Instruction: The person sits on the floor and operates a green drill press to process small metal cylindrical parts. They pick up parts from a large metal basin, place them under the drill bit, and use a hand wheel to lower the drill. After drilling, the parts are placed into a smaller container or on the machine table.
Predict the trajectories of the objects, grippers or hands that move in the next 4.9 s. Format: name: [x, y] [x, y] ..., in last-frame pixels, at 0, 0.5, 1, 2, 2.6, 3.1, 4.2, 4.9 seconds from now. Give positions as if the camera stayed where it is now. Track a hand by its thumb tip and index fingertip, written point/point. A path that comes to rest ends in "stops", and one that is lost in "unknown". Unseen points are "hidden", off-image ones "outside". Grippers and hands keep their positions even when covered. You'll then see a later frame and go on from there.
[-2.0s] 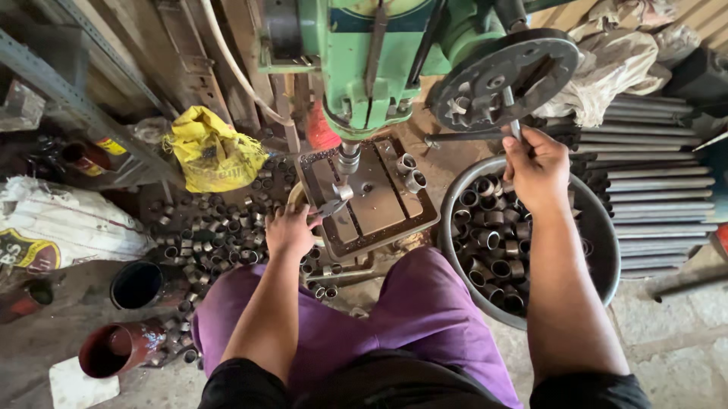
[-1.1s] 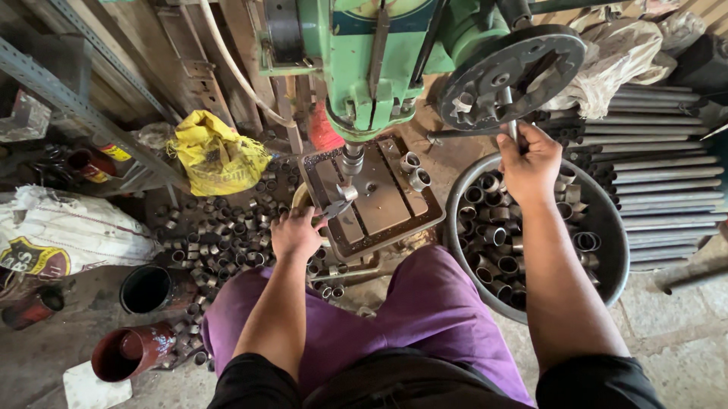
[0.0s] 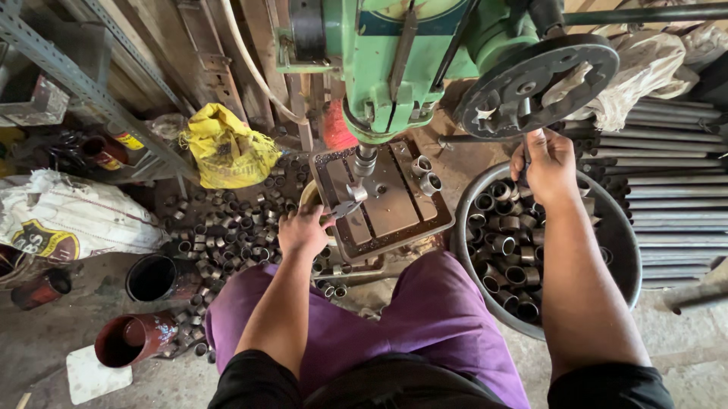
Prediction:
black hand wheel with feed levers: [535, 87] [537, 86] [547, 99] [527, 90] [526, 89] [506, 81] [524, 74] [524, 74]
pliers: [340, 211] [339, 210] [341, 213] [339, 210] [339, 212] [335, 206] [268, 234] [389, 249]
short steel ring: hidden hidden hidden hidden hidden hidden [512, 239] [420, 234]
left hand: [334, 220]/[321, 216] [331, 223]/[320, 215] [332, 224]/[318, 217] [330, 223]/[317, 214] [330, 222]/[319, 217] [322, 220]/[312, 208] [264, 248]/[240, 239] [365, 264]/[378, 254]
right hand: [534, 126]/[520, 149] [529, 101]/[505, 118] outside [542, 142]/[547, 112] [571, 154]/[590, 136] [593, 192]/[685, 173] [517, 239]/[520, 233] [426, 243]/[429, 222]

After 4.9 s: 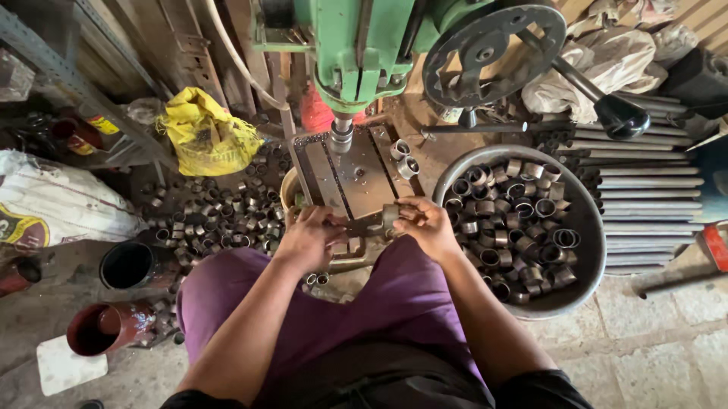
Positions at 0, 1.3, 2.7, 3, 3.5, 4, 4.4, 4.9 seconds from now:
black hand wheel with feed levers: [491, 55] [503, 67] [510, 73] [507, 73] [505, 73] [505, 76] [510, 82] [504, 76]
pliers: [359, 228] [318, 192] stops
short steel ring: [391, 215] [335, 177] stops
left hand: [335, 243]/[348, 233] [311, 204]/[301, 198] [309, 207]/[300, 201] [310, 207]/[300, 201] [311, 206]/[301, 200] [309, 204]/[297, 201] stops
right hand: [397, 223]/[400, 203] [558, 107]/[569, 100] [484, 138]/[484, 138] [483, 134]/[483, 131] [481, 132]/[482, 128] [488, 123]/[477, 133] outside [534, 67]/[523, 57]

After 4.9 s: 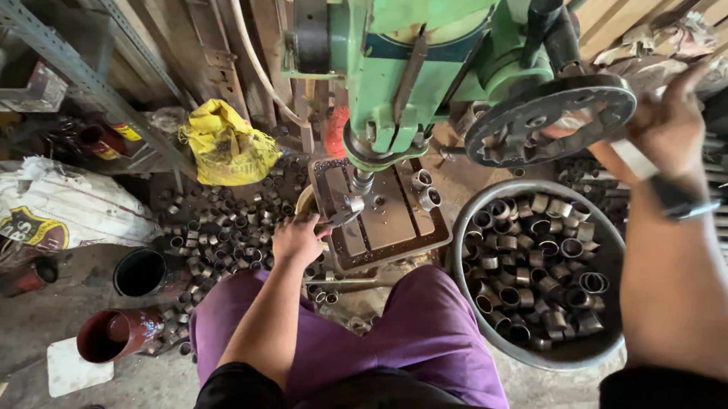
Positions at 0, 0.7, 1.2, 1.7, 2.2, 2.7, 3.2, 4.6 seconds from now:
pliers: [339, 218] [340, 217] [340, 218] [331, 211] [289, 230] [283, 237] [308, 229] [341, 227]
short steel ring: [355, 203] [355, 202] [355, 204] [348, 195] [307, 212] hidden hidden hidden
short steel ring: hidden hidden hidden hidden hidden hidden [556, 273] [360, 211]
left hand: [331, 229]/[316, 222] [330, 227]/[318, 221] [332, 228]/[318, 223] [323, 226]/[309, 218] [270, 250]/[270, 239] [273, 257]/[263, 247] [289, 258]/[292, 248] [329, 236]/[320, 227]
right hand: [586, 120]/[574, 108] [541, 162]/[548, 170] [568, 179]/[584, 158] [616, 215]/outside [585, 300]/[593, 294] [564, 300]/[570, 291] [549, 280]/[553, 276] [517, 243]/[540, 219]

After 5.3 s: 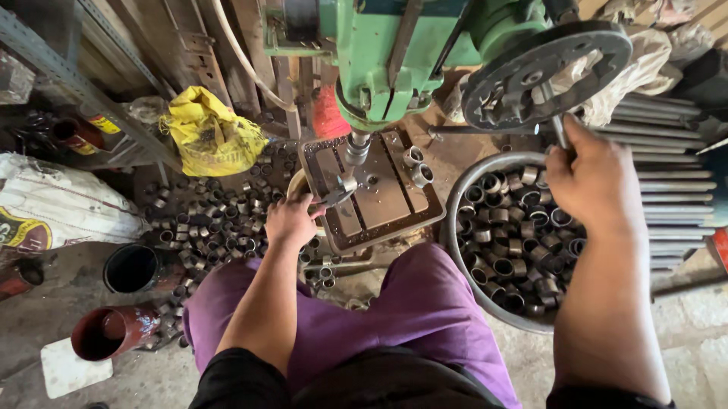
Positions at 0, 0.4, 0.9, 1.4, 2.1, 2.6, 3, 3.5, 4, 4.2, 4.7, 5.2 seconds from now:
right hand: [556, 146]/[559, 114] [534, 135]/[531, 128] [528, 135]/[532, 128] [523, 136]/[527, 131] [518, 134]/[522, 127] [574, 40]/[538, 44] outside [551, 149]/[556, 155] [573, 130]/[580, 138] [574, 129]/[579, 134] [534, 137]/[530, 133] [512, 134]/[512, 135]

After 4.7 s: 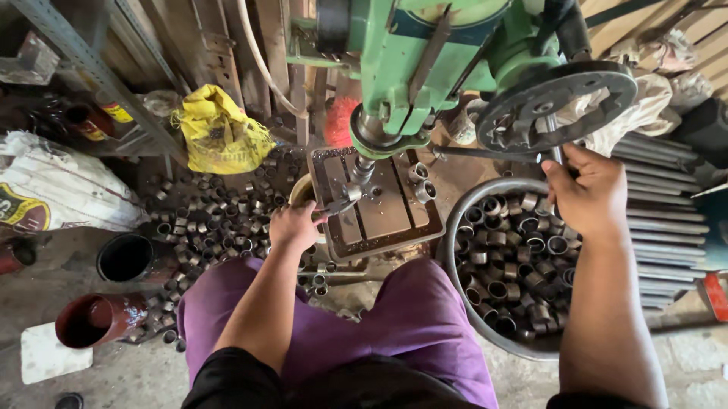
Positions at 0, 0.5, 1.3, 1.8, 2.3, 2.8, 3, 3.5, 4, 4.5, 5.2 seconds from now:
black hand wheel with feed levers: [553, 108] [548, 106] [567, 101] [580, 106] [580, 106] [580, 106] [580, 106] [580, 106] [580, 106] [575, 115] [566, 114]
pliers: [334, 208] [336, 208] [332, 201] [292, 230] [289, 211] [400, 251] [396, 250] [389, 247] [355, 226] [343, 210] [342, 211]
short steel ring: hidden hidden hidden hidden [500, 262] [448, 239] [430, 240] [421, 240] [373, 214] [360, 196] [358, 197]
left hand: [326, 218]/[313, 211] [322, 217]/[311, 216] [321, 209]/[310, 199] [283, 239]/[277, 232] [279, 240]/[277, 225] [362, 269]/[371, 264] [372, 269]/[377, 259] [362, 265]/[369, 259] [342, 236]/[329, 225] [332, 220]/[321, 213] [332, 222]/[317, 214]
right hand: [544, 164]/[541, 160] [522, 159]/[523, 160] [642, 214]/[705, 193] [500, 258]/[500, 239] [502, 253]/[504, 252] [463, 236]/[457, 233] [440, 241]/[431, 228] [429, 236]/[423, 229] [468, 228]/[470, 212] [644, 159]/[647, 138] [558, 177]/[556, 168]

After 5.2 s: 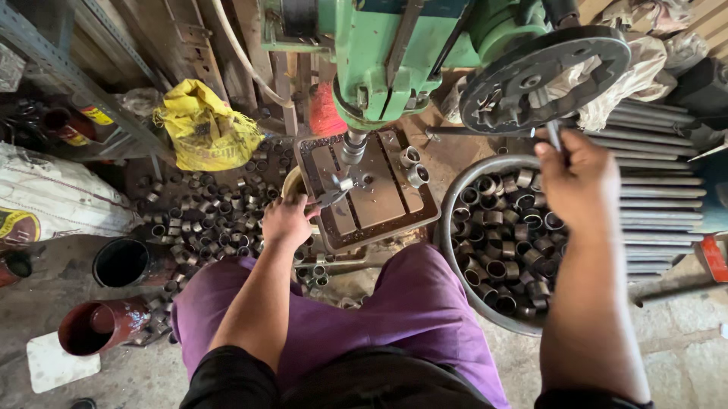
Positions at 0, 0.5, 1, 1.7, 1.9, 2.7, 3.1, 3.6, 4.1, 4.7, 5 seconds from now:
black hand wheel with feed levers: [541, 81] [533, 77] [543, 77] [561, 73] [567, 72] [569, 78] [561, 90] [546, 84] [543, 76] [501, 66] [493, 59]
left hand: [319, 210]/[303, 203] [316, 208]/[304, 202] [318, 209]/[304, 201] [316, 211]/[306, 202] [316, 211]/[305, 203] [315, 216]/[301, 205] [311, 215]/[299, 207] [310, 215]/[297, 207] [314, 215]/[300, 208] [309, 208]/[299, 195] [294, 214]/[291, 197]
right hand: [539, 149]/[537, 140] [516, 139]/[518, 134] [514, 140]/[518, 133] [514, 140]/[515, 134] [512, 137]/[511, 136] [564, 10]/[546, 10] [549, 141]/[538, 124] [536, 158]/[529, 138] [503, 144]/[499, 145] [639, 158]/outside [607, 202]/[639, 183]

